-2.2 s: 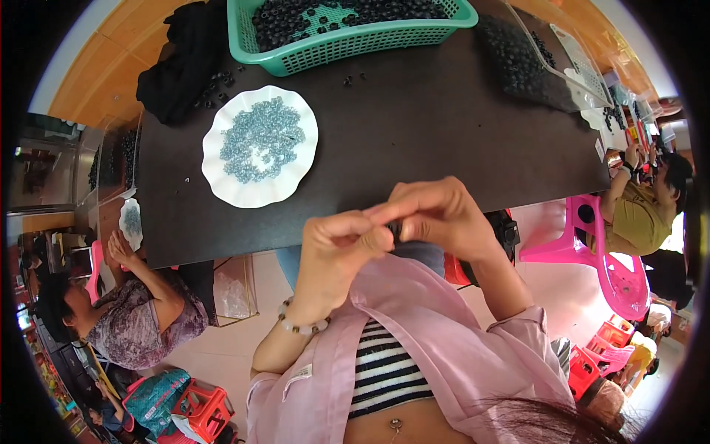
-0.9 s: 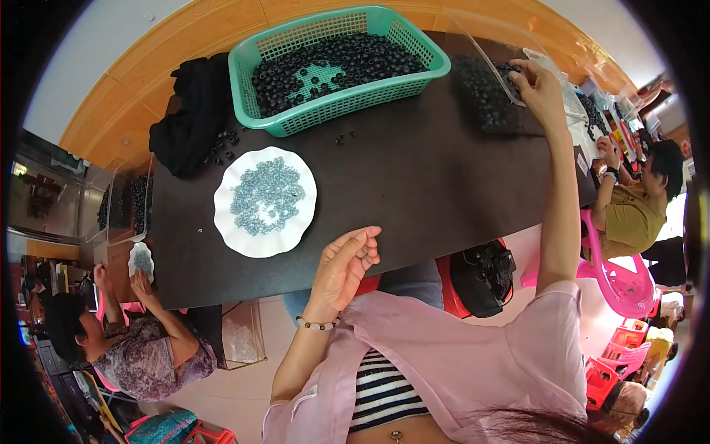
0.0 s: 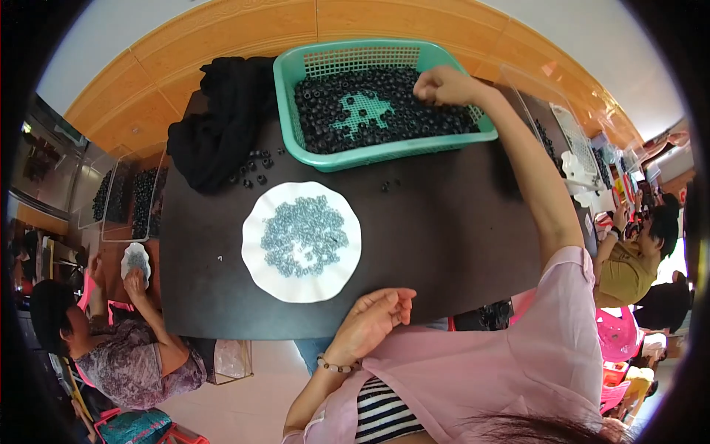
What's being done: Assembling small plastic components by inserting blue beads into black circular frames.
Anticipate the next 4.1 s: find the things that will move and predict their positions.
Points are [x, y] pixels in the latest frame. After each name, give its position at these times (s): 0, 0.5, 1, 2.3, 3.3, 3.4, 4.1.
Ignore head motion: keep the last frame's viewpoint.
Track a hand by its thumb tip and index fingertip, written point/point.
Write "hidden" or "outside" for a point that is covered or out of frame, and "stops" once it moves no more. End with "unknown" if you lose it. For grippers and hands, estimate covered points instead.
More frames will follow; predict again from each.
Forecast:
handful of black plastic parts: hidden hidden [356, 130] [399, 125] [388, 211] stops
right hand: [420, 90]/[419, 90] [386, 97]/[387, 101] [347, 128]/[364, 137] [386, 109]/[411, 133] [382, 205]/[376, 187] [383, 205]/[376, 186] [385, 192]/[380, 179]

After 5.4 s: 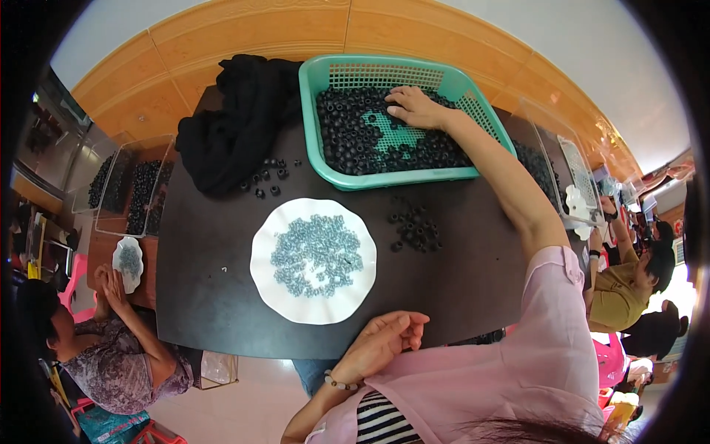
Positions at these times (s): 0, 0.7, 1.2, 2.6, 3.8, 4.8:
handful of black plastic parts: hidden [381, 154] [362, 155] [415, 234] [410, 224] [410, 224]
left hand: [405, 317]/[426, 320] [409, 315]/[430, 319] [411, 318]/[432, 321] [422, 316]/[431, 310] [424, 310]/[423, 295] [413, 311]/[420, 301]
right hand: [391, 108]/[389, 100] [365, 142]/[368, 147] [337, 148]/[359, 164] [403, 237]/[424, 237] [451, 218]/[436, 197] [460, 225]/[455, 211]

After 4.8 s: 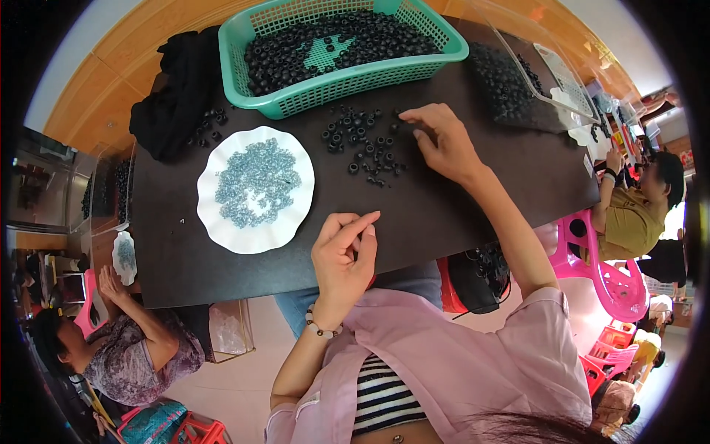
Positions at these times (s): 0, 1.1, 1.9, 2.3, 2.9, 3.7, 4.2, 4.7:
black circular frame: [410, 121] [374, 260] [360, 280] [318, 276] [313, 276] [325, 264] [336, 262] [334, 260]
left hand: [372, 229]/[377, 216] [371, 264]/[381, 244] [346, 277]/[368, 264] [309, 280]/[325, 271] [303, 280]/[321, 270] [308, 271]/[329, 254] [329, 268]/[346, 256] [321, 265]/[338, 256]
right hand: [417, 129]/[407, 114] [386, 269]/[378, 243] [367, 287]/[357, 271] [312, 195]/[302, 190] [259, 191]/[260, 189] [332, 254]/[328, 253] [345, 263]/[335, 243] [426, 148]/[422, 143]

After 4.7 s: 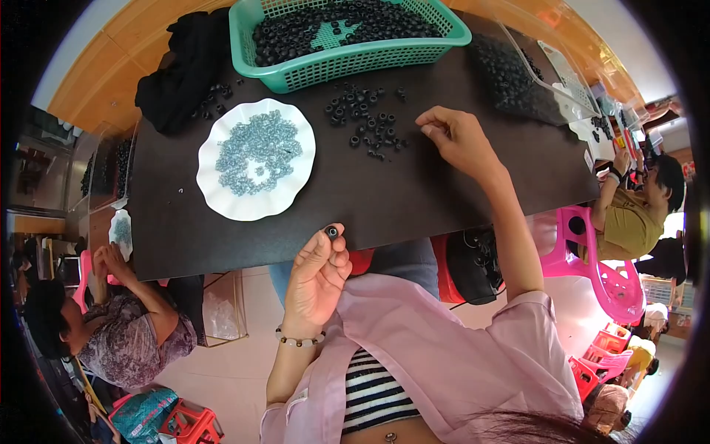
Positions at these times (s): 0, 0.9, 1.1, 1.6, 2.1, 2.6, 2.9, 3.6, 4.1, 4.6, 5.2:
black circular frame: [332, 232] [331, 235] [338, 234] [354, 236] [362, 240] [361, 245] [361, 254] [364, 263] [390, 314] [379, 239] [452, 151]
translucent blue bead: [332, 232] [331, 235] [339, 234] [355, 236] [364, 239] hidden hidden hidden hidden hidden hidden
small black plastic insert: hidden [408, 150] [402, 185] [387, 222] [370, 239] [369, 245] [369, 252] [372, 261] [376, 250] [380, 239] [452, 151]
left hand: [318, 236]/[336, 228] [318, 238]/[338, 229] [324, 236]/[345, 229] [340, 240]/[361, 232] [348, 245]/[365, 238] [351, 249]/[362, 240] [351, 261]/[364, 249] [358, 266]/[368, 257] [386, 316]/[386, 299] [369, 247]/[377, 243] [357, 225]/[372, 207]
right hand: [428, 127]/[424, 122] [413, 150]/[413, 146] [413, 174]/[402, 176] [393, 217]/[388, 212] [378, 236]/[374, 231] [373, 243]/[370, 234] [372, 252]/[341, 242] [374, 260]/[346, 254] [399, 316]/[368, 301] [406, 234]/[361, 229] [458, 159]/[452, 143]

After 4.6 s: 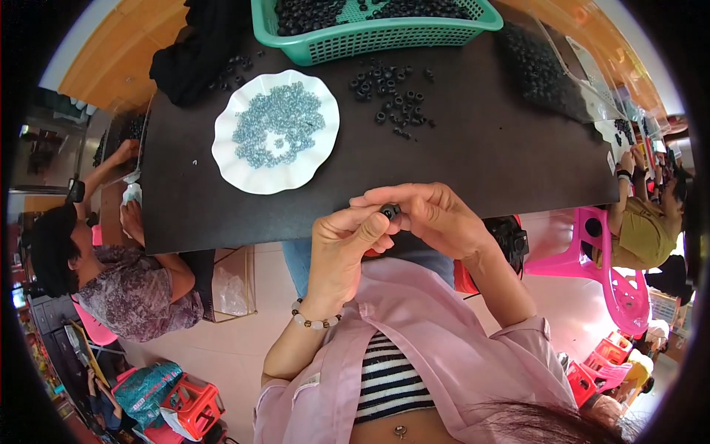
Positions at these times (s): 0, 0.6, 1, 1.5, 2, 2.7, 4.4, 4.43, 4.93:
black circular frame: [389, 211] [467, 129] [586, 66] hidden hidden hidden hidden hidden hidden
small black plastic insert: [390, 211] [467, 129] [586, 66] hidden hidden hidden hidden hidden hidden
small black plastic piece: hidden hidden hidden [422, 73] [422, 73] [409, 162] [383, 153] stops
left hand: [379, 218]/[388, 216] [369, 197]/[386, 182] [369, 199]/[385, 184] [372, 206]/[387, 190] [371, 207]/[389, 191] [367, 203]/[385, 196] [344, 205]/[366, 198] [344, 204]/[367, 198] [337, 210]/[365, 203]
right hand: [417, 205]/[372, 199] [473, 137]/[468, 121] [577, 58]/[581, 50] [427, 83]/[440, 77] [428, 81]/[431, 69] [419, 149]/[399, 155] [420, 117]/[412, 90] [416, 129]/[409, 98] [371, 217]/[342, 185]

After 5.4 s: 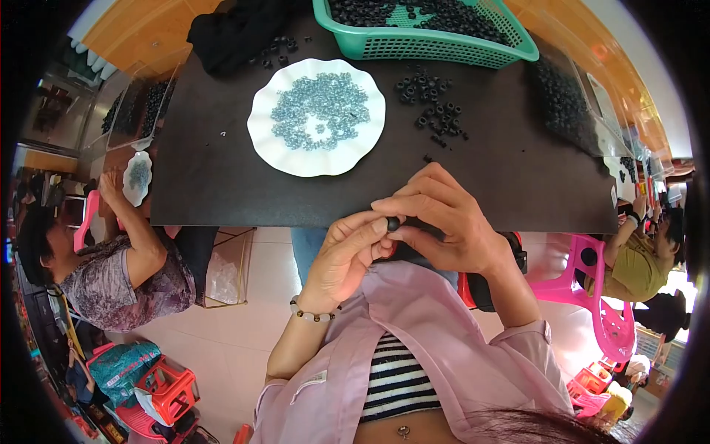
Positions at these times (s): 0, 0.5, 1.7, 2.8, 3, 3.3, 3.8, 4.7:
black circular frame: [392, 223] [379, 219] [347, 209] [347, 207] [348, 208] hidden hidden [346, 210]
left hand: [376, 221]/[391, 213] [366, 221]/[385, 214] [337, 214]/[353, 207] stops
right hand: [406, 229]/[385, 206] [392, 225]/[371, 204] [313, 97]/[314, 101] [326, 116]/[314, 114] [318, 124]/[308, 124] [324, 118]/[314, 116] [336, 99]/[326, 91] [284, 83]/[294, 79]

